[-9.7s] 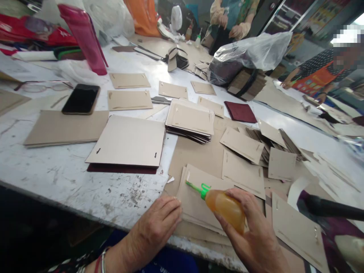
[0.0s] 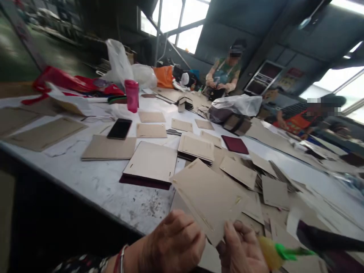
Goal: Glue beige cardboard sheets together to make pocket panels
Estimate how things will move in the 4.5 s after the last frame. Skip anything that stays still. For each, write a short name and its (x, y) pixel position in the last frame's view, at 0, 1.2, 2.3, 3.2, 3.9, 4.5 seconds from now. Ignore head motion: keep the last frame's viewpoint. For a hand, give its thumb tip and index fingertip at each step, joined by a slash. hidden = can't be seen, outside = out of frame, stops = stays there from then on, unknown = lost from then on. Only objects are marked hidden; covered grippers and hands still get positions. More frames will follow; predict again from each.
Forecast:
beige cardboard pocket sheet: (208, 197) (206, 190) (196, 229) (195, 230) stops
left hand: (193, 247)/(203, 240) (187, 188)/(178, 186) (166, 245)/(156, 268) (165, 245)/(155, 266) (165, 244)/(154, 263) (166, 245)/(154, 262)
right hand: (229, 221)/(234, 226) (221, 224)/(215, 228) (223, 240)/(226, 252) (223, 241)/(225, 255) (221, 243)/(224, 254) (220, 245)/(222, 253)

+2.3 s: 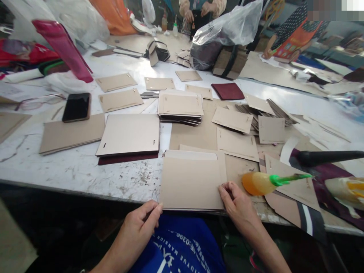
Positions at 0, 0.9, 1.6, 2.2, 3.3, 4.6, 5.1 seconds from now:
left hand: (162, 205)/(158, 223) (163, 205)/(157, 221) (162, 204)/(155, 220) (164, 205)/(155, 219) (162, 205)/(155, 220) (159, 202)/(172, 190) (161, 201)/(174, 190)

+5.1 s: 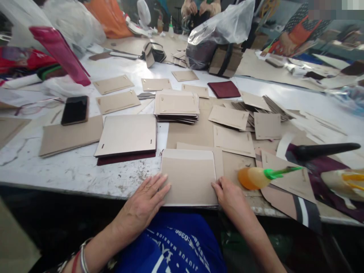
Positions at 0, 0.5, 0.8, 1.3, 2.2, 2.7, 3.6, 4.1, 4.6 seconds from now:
beige cardboard pocket sheet: (188, 181) (188, 182) (189, 182) (190, 182) (188, 183) (181, 181) outside outside (2, 200)
cream slotted panel with maroon back: (188, 177) (188, 177) (188, 177) (188, 177) (188, 179) (179, 177) outside outside outside
left hand: (160, 198)/(172, 187) (159, 198)/(175, 193) (160, 197)/(175, 192) (161, 197)/(175, 192) (156, 186)/(156, 169) (164, 175)/(171, 174) outside outside outside
right hand: (215, 184)/(216, 189) (215, 184)/(216, 188) (216, 185)/(217, 188) (216, 185)/(218, 191) (212, 183)/(216, 173) unknown

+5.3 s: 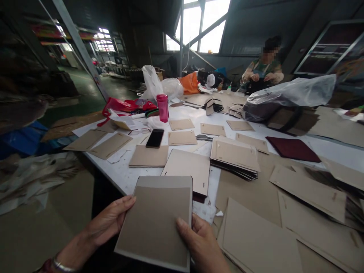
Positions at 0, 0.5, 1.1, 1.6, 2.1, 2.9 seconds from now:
beige cardboard pocket sheet: (158, 224) (164, 222) (162, 227) (168, 228) (171, 222) (170, 225)
cream slotted panel with maroon back: (158, 218) (163, 217) (161, 221) (167, 222) (170, 217) (170, 220)
left hand: (139, 201)/(143, 197) (137, 201)/(146, 195) (138, 206)/(149, 203) (143, 205)/(152, 202) (149, 209)/(156, 202) (155, 210)/(162, 199)
right hand: (178, 219)/(169, 212) (187, 216)/(178, 213) (187, 222)/(180, 215) (189, 222)/(184, 214) (191, 220)/(187, 212) (197, 220)/(189, 215)

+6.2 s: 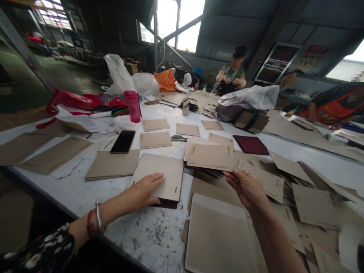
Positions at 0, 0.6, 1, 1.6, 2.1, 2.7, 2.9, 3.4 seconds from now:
beige cardboard pocket sheet: (209, 155) (244, 165) (284, 180) (310, 198) (325, 200) (272, 221) (265, 223) (259, 219)
cream slotted panel with maroon back: (158, 177) (169, 165) (200, 182) (211, 178) (245, 260) (242, 270) (237, 269) (230, 261)
left hand: (158, 202)/(166, 180) (159, 180)/(167, 171) (189, 187)/(198, 178) (203, 189)/(205, 175) (226, 270)/(246, 262) outside outside outside
right hand: (231, 168)/(236, 171) (290, 207)/(295, 212) outside outside outside outside outside outside

